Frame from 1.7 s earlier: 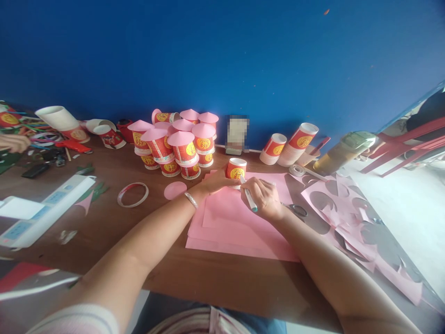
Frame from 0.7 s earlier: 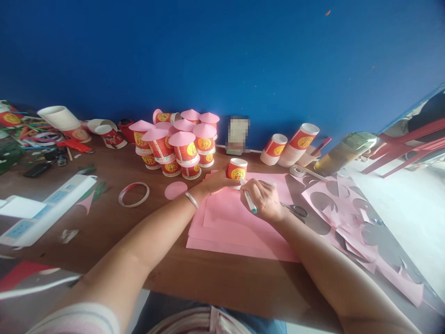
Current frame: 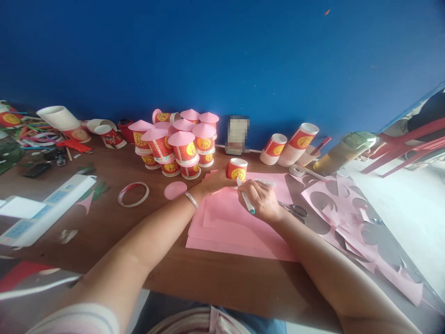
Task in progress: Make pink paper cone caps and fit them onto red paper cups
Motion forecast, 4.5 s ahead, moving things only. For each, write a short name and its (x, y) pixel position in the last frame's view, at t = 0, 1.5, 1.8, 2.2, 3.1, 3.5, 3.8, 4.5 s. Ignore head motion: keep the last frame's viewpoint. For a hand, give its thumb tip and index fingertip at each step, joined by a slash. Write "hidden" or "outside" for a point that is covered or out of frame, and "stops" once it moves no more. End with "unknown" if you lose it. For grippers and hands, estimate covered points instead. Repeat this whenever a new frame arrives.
white marker with teal end: (248, 201) (246, 200) (247, 200) (248, 199) (248, 204) (257, 191) (257, 192) (248, 201)
left hand: (246, 184)/(242, 174) (246, 186)/(242, 175) (247, 185)/(244, 173) (247, 184)/(243, 175) (242, 183)/(240, 172) (243, 181)/(246, 170) (232, 160)/(242, 167) (231, 160)/(238, 162)
right hand: (242, 190)/(239, 192) (241, 190)/(237, 192) (242, 190)/(239, 191) (243, 188)/(240, 190) (241, 191)/(237, 192) (248, 182)/(245, 177) (247, 184)/(244, 176) (239, 195)/(233, 185)

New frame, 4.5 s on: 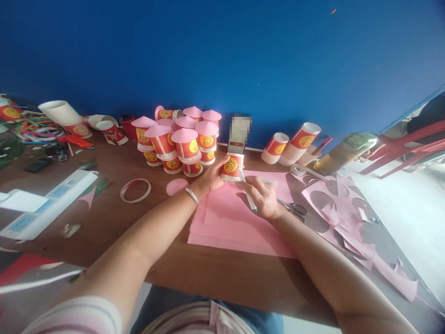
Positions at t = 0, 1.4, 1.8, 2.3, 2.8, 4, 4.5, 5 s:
right hand: (240, 192)/(235, 182) (246, 188)/(241, 191) (245, 188)/(242, 192) (245, 188)/(242, 192) (246, 187)/(242, 191) (242, 191)/(239, 196) stops

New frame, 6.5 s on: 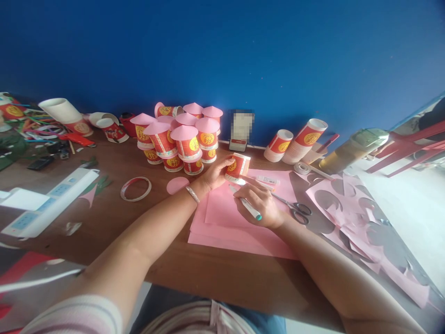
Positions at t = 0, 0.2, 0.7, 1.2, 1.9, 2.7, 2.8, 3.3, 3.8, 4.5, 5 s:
left hand: (236, 158)/(242, 160) (240, 163)/(244, 167) (237, 160)/(244, 160) (240, 163)/(241, 165) stops
right hand: (240, 198)/(235, 202) (236, 200)/(231, 205) (240, 196)/(236, 200) (245, 188)/(242, 191) (244, 189)/(240, 191) (246, 189)/(241, 192) (245, 189)/(241, 193) (241, 193)/(238, 197) stops

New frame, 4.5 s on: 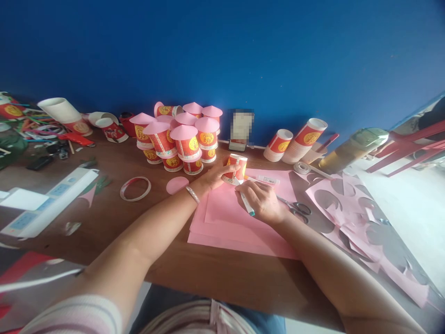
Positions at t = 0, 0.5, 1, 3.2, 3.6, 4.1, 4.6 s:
right hand: (241, 190)/(238, 194) (242, 191)/(238, 195) (242, 192)/(239, 195) (236, 197)/(232, 203) (240, 193)/(235, 198) (237, 195)/(234, 200) (240, 191)/(237, 194)

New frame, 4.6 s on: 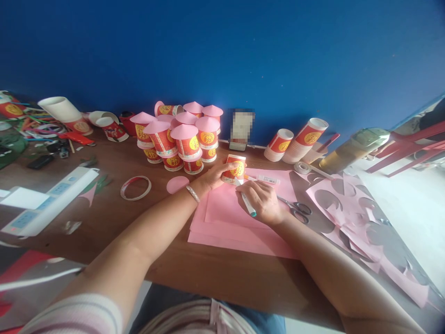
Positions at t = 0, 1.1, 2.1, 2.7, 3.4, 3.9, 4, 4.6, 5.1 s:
right hand: (241, 191)/(237, 194) (242, 190)/(239, 193) (243, 189)/(241, 193) (242, 192)/(239, 196) (241, 192)/(239, 197) (242, 193)/(237, 197) (241, 195)/(235, 198) (235, 199)/(231, 203) (241, 193)/(237, 196)

